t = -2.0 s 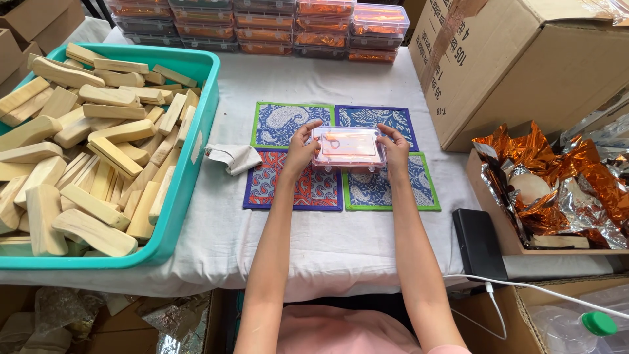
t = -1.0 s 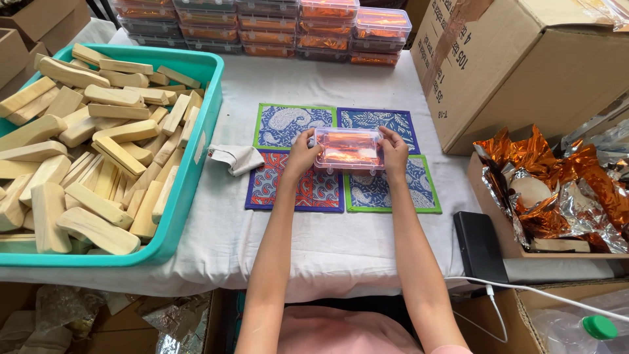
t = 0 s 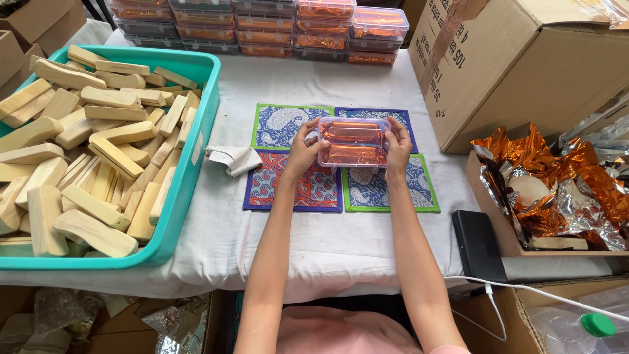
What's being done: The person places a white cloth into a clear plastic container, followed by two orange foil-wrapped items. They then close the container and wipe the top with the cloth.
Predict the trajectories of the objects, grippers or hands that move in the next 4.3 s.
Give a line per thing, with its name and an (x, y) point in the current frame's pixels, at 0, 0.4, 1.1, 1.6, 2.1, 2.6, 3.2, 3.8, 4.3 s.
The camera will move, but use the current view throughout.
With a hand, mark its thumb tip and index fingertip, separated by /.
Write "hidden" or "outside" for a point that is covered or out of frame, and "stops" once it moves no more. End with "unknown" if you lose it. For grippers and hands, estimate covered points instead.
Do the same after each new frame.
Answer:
clear plastic container with orange foil items: (352, 142) (349, 143) (349, 139) (351, 142) (348, 145) (348, 135) (346, 132) stops
left hand: (327, 142)/(319, 118) (324, 143)/(317, 115) (323, 142)/(315, 116) (324, 140)/(314, 119) (339, 180)/(339, 136) (339, 146)/(326, 127) (338, 144)/(327, 111) stops
right hand: (388, 130)/(390, 115) (387, 125)/(388, 113) (376, 129)/(384, 110) (376, 132)/(384, 117) (368, 133)/(374, 125) (350, 142)/(373, 113) (351, 144)/(371, 109) (351, 141)/(367, 110) (352, 140)/(365, 112)

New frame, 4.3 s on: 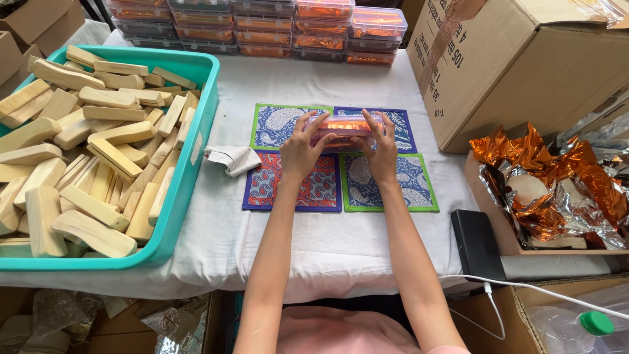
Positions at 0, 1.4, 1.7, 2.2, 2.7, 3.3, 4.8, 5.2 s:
clear plastic container with orange foil items: (343, 131) (348, 132) (344, 134) (347, 130) (338, 152) (338, 152) (335, 150) (347, 153)
white cloth: (233, 159) (233, 159) (233, 159) (233, 159) (225, 159) (316, 135) (359, 146) (326, 164)
left hand: (336, 138)/(327, 112) (335, 138)/(326, 113) (337, 136)/(327, 112) (334, 131)/(318, 104) (264, 152)/(259, 129) (301, 128)/(297, 108) (319, 133)/(306, 129) (314, 132)/(312, 138)
right hand: (351, 139)/(364, 111) (351, 140)/(373, 110) (357, 137)/(373, 118) (373, 134)/(380, 119) (375, 131)/(380, 131) (338, 144)/(356, 111) (356, 140)/(377, 125) (323, 155)/(318, 144)

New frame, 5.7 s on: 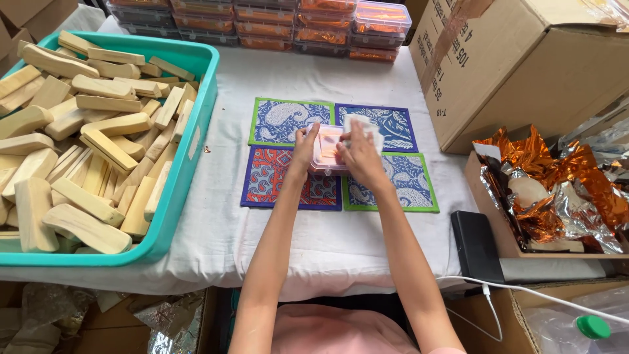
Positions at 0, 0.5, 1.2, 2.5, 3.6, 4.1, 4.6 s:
clear plastic container with orange foil items: (340, 149) (339, 149) (342, 150) (347, 147) (345, 142) (350, 141) (305, 86)
white cloth: (362, 133) (362, 136) (352, 136) (379, 141) (365, 134) (380, 135) (334, 146)
left hand: (316, 124)/(313, 129) (304, 122)/(310, 129) (315, 125)/(316, 133) (319, 126)/(322, 127) (305, 124)/(323, 127) (331, 134)/(322, 134) (273, 112)/(267, 105)
right hand: (339, 143)/(351, 119) (339, 141)/(347, 121) (335, 144)/(342, 125) (377, 128)/(388, 125) (336, 143)/(345, 116) (364, 130)/(374, 112) (361, 128)/(345, 126)

